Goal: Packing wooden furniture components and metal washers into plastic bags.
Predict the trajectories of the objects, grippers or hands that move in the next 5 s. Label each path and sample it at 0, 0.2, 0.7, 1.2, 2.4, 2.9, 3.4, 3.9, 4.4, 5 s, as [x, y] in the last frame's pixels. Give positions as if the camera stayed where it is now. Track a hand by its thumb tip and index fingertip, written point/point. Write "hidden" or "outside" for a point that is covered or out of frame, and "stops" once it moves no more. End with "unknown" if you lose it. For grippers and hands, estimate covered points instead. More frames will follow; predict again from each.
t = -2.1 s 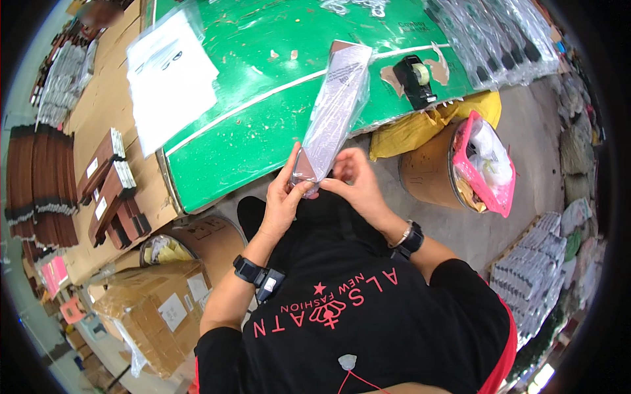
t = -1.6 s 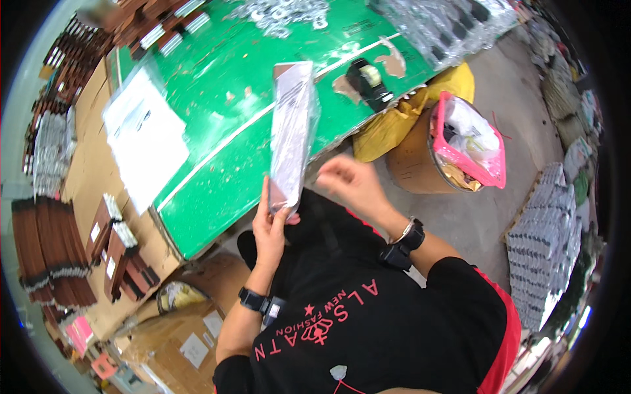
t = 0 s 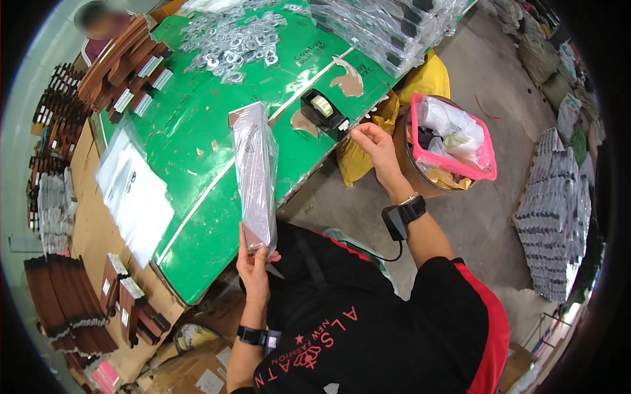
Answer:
plastic-bagged wooden components: [255, 177] [257, 175] [259, 174] [262, 174] [242, 185] [231, 188] [219, 211] [214, 223] [226, 209] [229, 210]
strip of clear tape: [349, 131] [349, 129] [261, 241] [268, 233] hidden hidden hidden hidden hidden hidden
left hand: [264, 248]/[241, 225] [265, 245]/[241, 222] [272, 238]/[246, 216] [276, 238]/[249, 216] [238, 251]/[226, 231] [256, 194]/[221, 158] [232, 218]/[219, 186] [236, 198]/[217, 184] [239, 205]/[215, 186] [244, 205]/[215, 185]
right hand: [354, 132]/[352, 132] [349, 128]/[349, 131] [270, 237]/[271, 236] [274, 226]/[288, 211] [255, 264]/[232, 237] [272, 157]/[260, 156] [240, 202]/[238, 191] [229, 198]/[220, 188] [337, 126]/[347, 101] [352, 121]/[355, 113]

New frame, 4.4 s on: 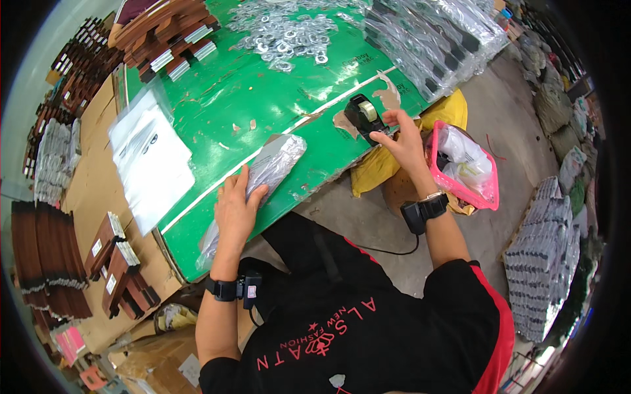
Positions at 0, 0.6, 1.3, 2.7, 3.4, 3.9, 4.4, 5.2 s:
plastic-bagged wooden components: [251, 192] [254, 193] [251, 197] [256, 195] [255, 194] [255, 196] [254, 193] [243, 175]
strip of clear tape: hidden hidden [374, 138] [295, 177] [289, 174] [282, 177] [278, 178] hidden
left hand: [266, 190]/[244, 167] [270, 192]/[246, 166] [266, 197]/[241, 171] [290, 196]/[252, 164] [278, 190]/[250, 164] [279, 189]/[258, 158] [275, 184]/[267, 157] [244, 165]/[243, 145]
right hand: [372, 135]/[386, 116] [386, 134]/[389, 127] [375, 142]/[374, 144] [305, 166]/[303, 169] [294, 166]/[293, 169] [285, 178]/[289, 181] [282, 180]/[286, 176] [262, 165]/[275, 152]

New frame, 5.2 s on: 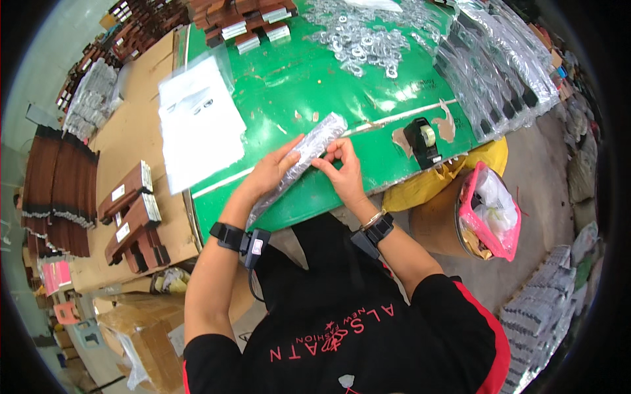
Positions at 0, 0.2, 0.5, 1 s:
plastic-bagged wooden components: [294, 164] [291, 167] [287, 168] [305, 220]
left hand: [298, 155]/[301, 136] [292, 160]/[298, 143] [286, 161]/[291, 148] [291, 194]/[302, 191]
right hand: [315, 160]/[331, 152] [310, 165]/[324, 154] [315, 167]/[322, 151] [364, 195]/[332, 185]

